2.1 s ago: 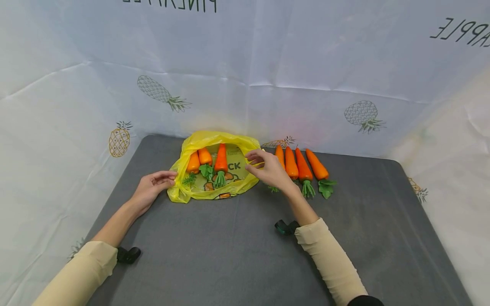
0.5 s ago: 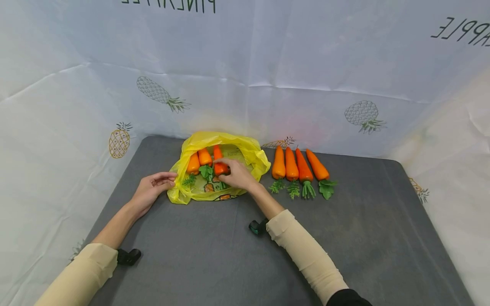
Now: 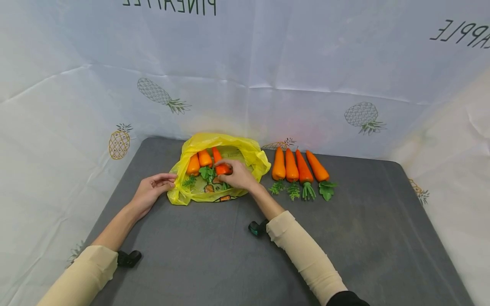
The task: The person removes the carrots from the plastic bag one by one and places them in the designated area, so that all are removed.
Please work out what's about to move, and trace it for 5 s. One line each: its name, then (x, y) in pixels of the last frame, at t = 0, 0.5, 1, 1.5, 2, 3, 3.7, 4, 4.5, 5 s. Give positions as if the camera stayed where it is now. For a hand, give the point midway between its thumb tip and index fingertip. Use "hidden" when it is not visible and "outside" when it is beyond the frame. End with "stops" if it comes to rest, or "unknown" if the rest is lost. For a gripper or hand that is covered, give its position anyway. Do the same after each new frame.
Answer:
red-orange carrot with green stalks: (220, 165) (226, 159) (230, 166) (252, 163) (290, 156) (329, 168) (324, 168) stops
right hand: (215, 172) (220, 163) (227, 174) (250, 173) (291, 163) (332, 171) (327, 174) (328, 172) (324, 162) (300, 158)

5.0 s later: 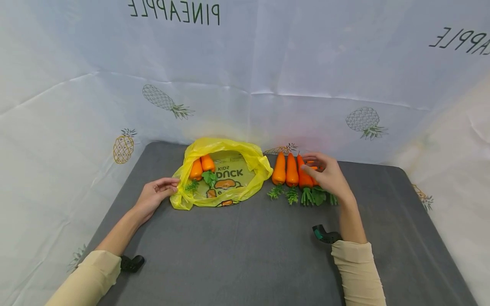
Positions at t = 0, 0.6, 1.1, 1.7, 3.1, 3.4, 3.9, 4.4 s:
orange carrot with broad leaves: (207, 162) (207, 162) (207, 162) (207, 162) (212, 164) (214, 165) (218, 173) (239, 166)
right hand: (302, 163) (265, 161) (243, 156) (215, 161) (205, 171) (208, 173) (217, 185) (239, 180)

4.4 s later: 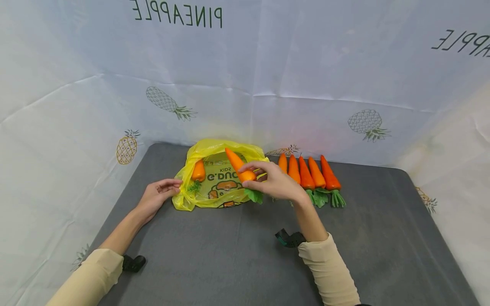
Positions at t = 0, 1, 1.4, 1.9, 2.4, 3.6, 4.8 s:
orange carrot with broad leaves: (241, 167) (315, 157) (337, 164) (342, 171) (341, 173) hidden (342, 175)
right hand: (241, 181) (317, 167) (339, 172) (346, 178) (345, 181) (319, 171) (251, 166)

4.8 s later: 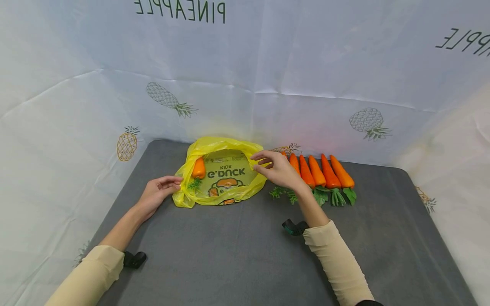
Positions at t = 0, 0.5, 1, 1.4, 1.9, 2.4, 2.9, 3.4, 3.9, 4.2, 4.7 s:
orange carrot with feathery leaves: (199, 168) (199, 168) (199, 168) (199, 167) (199, 168) (202, 168) (206, 167) (210, 170) (224, 176) (240, 175) (272, 179)
right hand: (252, 164) (231, 165) (210, 166) (195, 169) (195, 170) (199, 173) (201, 174) (211, 174) (228, 180) (245, 180) (277, 188)

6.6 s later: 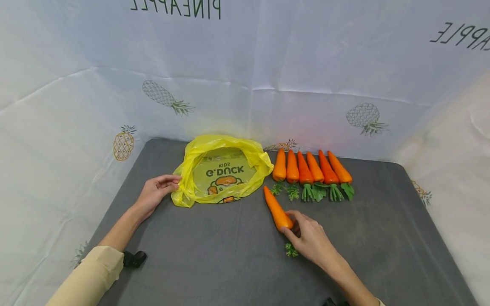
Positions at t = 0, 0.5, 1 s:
orange carrot with feathery leaves: (278, 212) (267, 216) (266, 214)
right hand: (282, 224) (275, 225) (263, 229)

